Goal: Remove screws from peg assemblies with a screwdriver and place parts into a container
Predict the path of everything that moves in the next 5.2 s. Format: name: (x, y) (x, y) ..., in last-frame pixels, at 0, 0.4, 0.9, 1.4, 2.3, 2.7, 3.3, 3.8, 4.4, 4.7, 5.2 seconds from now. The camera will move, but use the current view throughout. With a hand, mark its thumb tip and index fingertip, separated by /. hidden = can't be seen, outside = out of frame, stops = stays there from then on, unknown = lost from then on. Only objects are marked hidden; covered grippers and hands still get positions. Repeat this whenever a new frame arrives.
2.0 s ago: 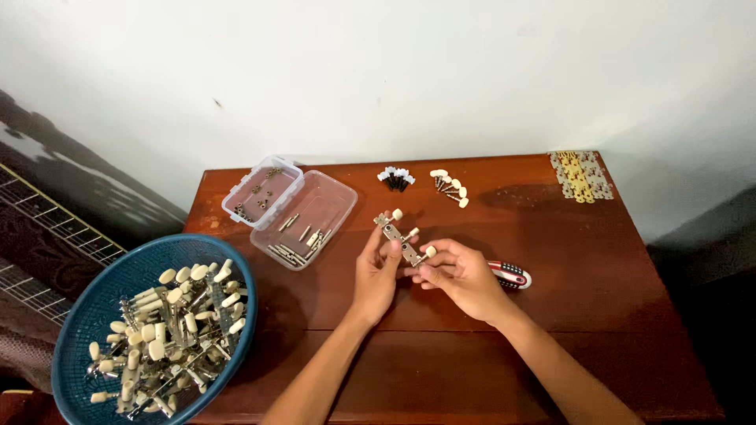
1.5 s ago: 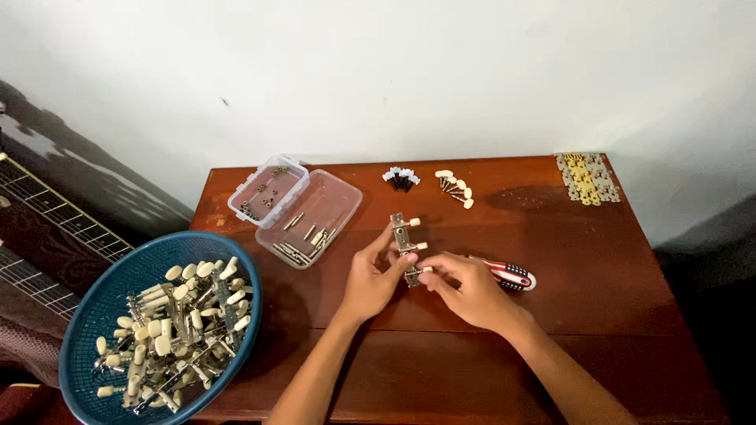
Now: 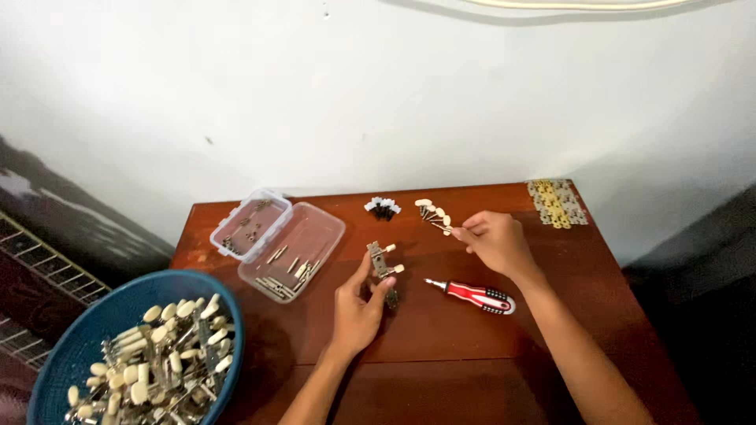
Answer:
stars-and-stripes screwdriver: (474, 296) (474, 296) (474, 296) (474, 296) (458, 269) (440, 286) (432, 294) (424, 301) (422, 297) (433, 295) (435, 281)
left hand: (391, 282)/(369, 252) (391, 279)/(374, 248) (393, 281)/(370, 255) (393, 281)/(370, 255) (390, 284)/(367, 246) (389, 281)/(376, 259) (392, 282)/(380, 255) (382, 291)/(377, 269) (385, 290)/(381, 268) (388, 286)/(383, 262) (395, 287)/(392, 260)
right hand: (456, 234)/(463, 227) (441, 225)/(451, 230) (440, 239)/(452, 237) (443, 238)/(457, 230) (456, 278)/(454, 268) (442, 297)/(442, 274) (431, 301)/(432, 284) (422, 308)/(423, 294) (427, 305)/(427, 295) (444, 300)/(440, 271) (448, 308)/(469, 268)

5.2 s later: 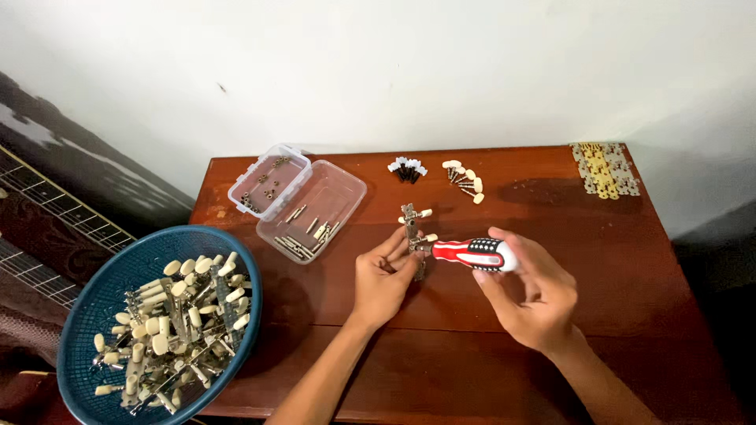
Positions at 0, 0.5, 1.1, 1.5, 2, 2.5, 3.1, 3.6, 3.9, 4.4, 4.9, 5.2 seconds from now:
stars-and-stripes screwdriver: (471, 253) (467, 259) (472, 260) (473, 256) (478, 257) (476, 250) (473, 247) (477, 258) (476, 254) (475, 247) (475, 250) (488, 238)
left hand: (419, 253)/(418, 224) (424, 255)/(428, 231) (429, 257)/(428, 232) (430, 260)/(430, 235) (429, 258)/(429, 232) (428, 260)/(426, 230) (430, 259)/(426, 229) stops
right hand: (478, 280)/(507, 238) (499, 295)/(509, 249) (490, 291)/(511, 256) (492, 279)/(507, 258) (493, 269)/(514, 242) (509, 267)/(521, 232) (504, 265)/(526, 230) (498, 274)/(518, 233) (502, 267)/(526, 228) (512, 263)/(526, 226) (492, 268)/(521, 228) (513, 247)/(541, 215)

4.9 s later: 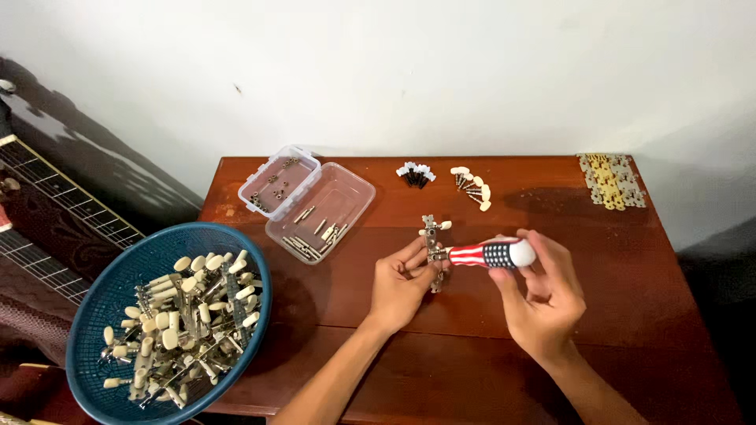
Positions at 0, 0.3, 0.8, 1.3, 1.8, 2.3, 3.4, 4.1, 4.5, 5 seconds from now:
metal tuner mounting plate: (432, 251) (434, 251) (433, 250) (429, 245) (423, 242) (417, 240) hidden (419, 252) (435, 250) (437, 247)
stars-and-stripes screwdriver: (488, 254) (501, 243) (509, 240) (510, 288) (484, 277) stops
cream tuning key with worm shaft: (445, 249) (446, 248) (447, 247) (444, 243) (436, 239) (429, 235) hidden hidden (449, 246) (452, 246)
string post with cream sleeve: hidden (450, 272) (450, 272) (450, 272) (450, 272) (454, 262) (316, 235) (321, 229) stops
small metal gear with screw: hidden hidden (431, 251) (429, 247) (424, 245) (418, 243) hidden hidden (438, 253) (440, 254)
left hand: (439, 263)/(437, 237) (442, 264)/(439, 236) (435, 258)/(429, 231) (432, 254)/(427, 227) (427, 250)/(421, 225) (421, 248)/(414, 224) (410, 262)/(412, 260) (421, 252)/(416, 234) (438, 259)/(435, 232) (438, 261)/(438, 233)
right hand: (502, 273)/(531, 235) (522, 253)/(551, 223) (541, 238)/(564, 211) (492, 255)/(494, 236) (470, 260)/(484, 233) (456, 266)/(457, 262) (314, 233)/(323, 232) (391, 224)/(382, 213) (448, 263)/(452, 253) (447, 262)/(444, 255)

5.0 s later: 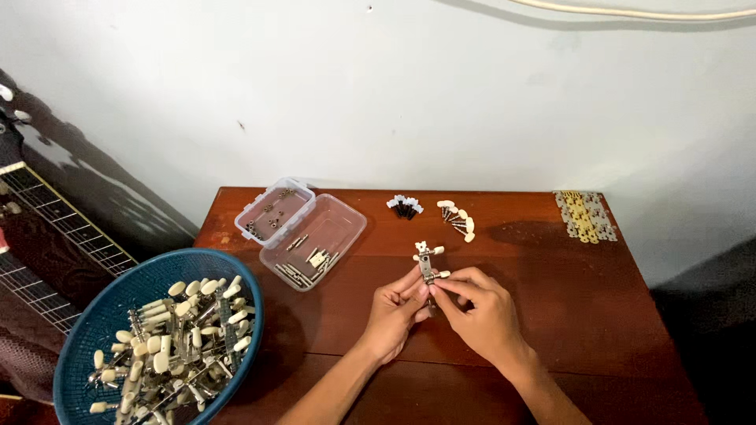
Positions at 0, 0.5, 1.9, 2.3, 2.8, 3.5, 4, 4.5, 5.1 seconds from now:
metal tuner mounting plate: (426, 276) (428, 276) (421, 286) hidden hidden (416, 256) (415, 274) (441, 287) (446, 280)
cream tuning key with worm shaft: (441, 275) (442, 276) hidden hidden hidden hidden (424, 271) (456, 289) (457, 285)
small metal gear with screw: (429, 282) (430, 282) (294, 199) (283, 208) (284, 203) hidden hidden hidden hidden
left hand: (427, 290)/(428, 263) (428, 288)/(429, 262) (417, 276)/(420, 258) (419, 288)/(415, 286) (416, 290)/(421, 279) (419, 281)/(416, 283) (417, 275)/(422, 257) (438, 294)/(441, 271) (449, 300)/(456, 301)
right hand: (436, 290)/(433, 283) (435, 290)/(435, 284) (297, 204)/(295, 198) (281, 210)/(282, 208) (283, 203)/(284, 204) (269, 215)/(271, 215) (386, 227)/(384, 219) (451, 298)/(450, 276) (460, 287)/(458, 281)

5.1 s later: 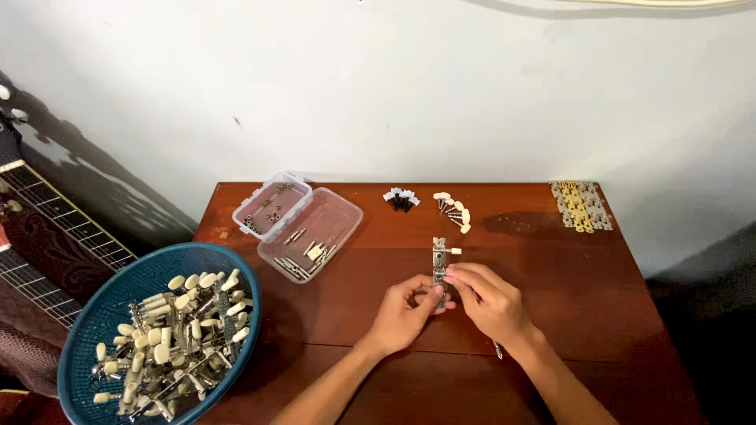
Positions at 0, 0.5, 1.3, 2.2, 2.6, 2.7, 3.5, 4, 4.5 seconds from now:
metal tuner mounting plate: (439, 272) (436, 268) (425, 260) (427, 256) (427, 256) (427, 256) (426, 260) (401, 274) (402, 269)
stars-and-stripes screwdriver: (479, 301) (479, 301) (479, 301) (479, 301) (479, 301) (479, 301) (479, 301) (501, 280) (490, 272)
cream tuning key with worm shaft: (449, 277) (449, 273) (448, 279) (465, 198) (460, 199) stops
left hand: (442, 291)/(450, 292) (437, 286)/(444, 286) (428, 278)/(435, 280) (429, 275)/(436, 280) (430, 275)/(436, 278) (430, 275)/(437, 279) (431, 277)/(436, 280) (417, 281)/(415, 276) (395, 261)/(424, 269)
right hand: (453, 279)/(450, 272) (448, 277)/(443, 268) (453, 288)/(451, 272) (466, 201)/(470, 194) (460, 200)/(464, 195) (460, 201)/(463, 196) (456, 268)/(474, 256) (490, 261)/(496, 274) (500, 275)/(506, 260)

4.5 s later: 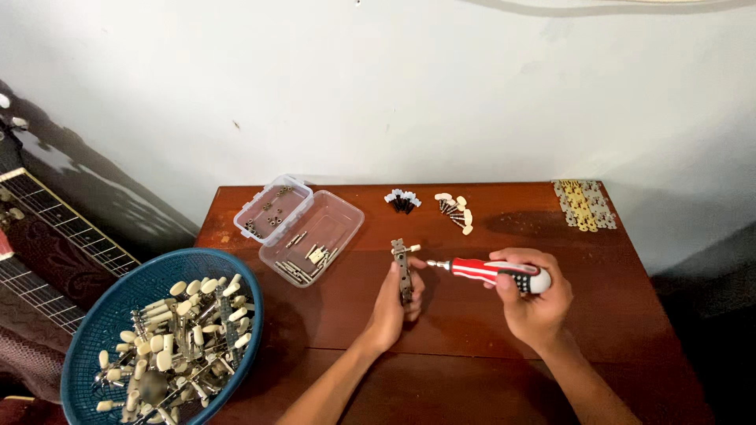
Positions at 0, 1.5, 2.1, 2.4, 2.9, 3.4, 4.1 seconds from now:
metal tuner mounting plate: (403, 270) (417, 276) (425, 283) stops
stars-and-stripes screwdriver: (491, 273) (462, 307) (464, 314) (466, 304) (456, 294) stops
left hand: (395, 262)/(425, 270) (413, 280)/(426, 298) (418, 285)/(427, 305) stops
right hand: (501, 275)/(507, 260) (452, 315)/(477, 300) (454, 329)/(468, 308) (458, 325)/(479, 291) (479, 323)/(480, 301) (491, 314)/(487, 293) (482, 323)/(496, 286)

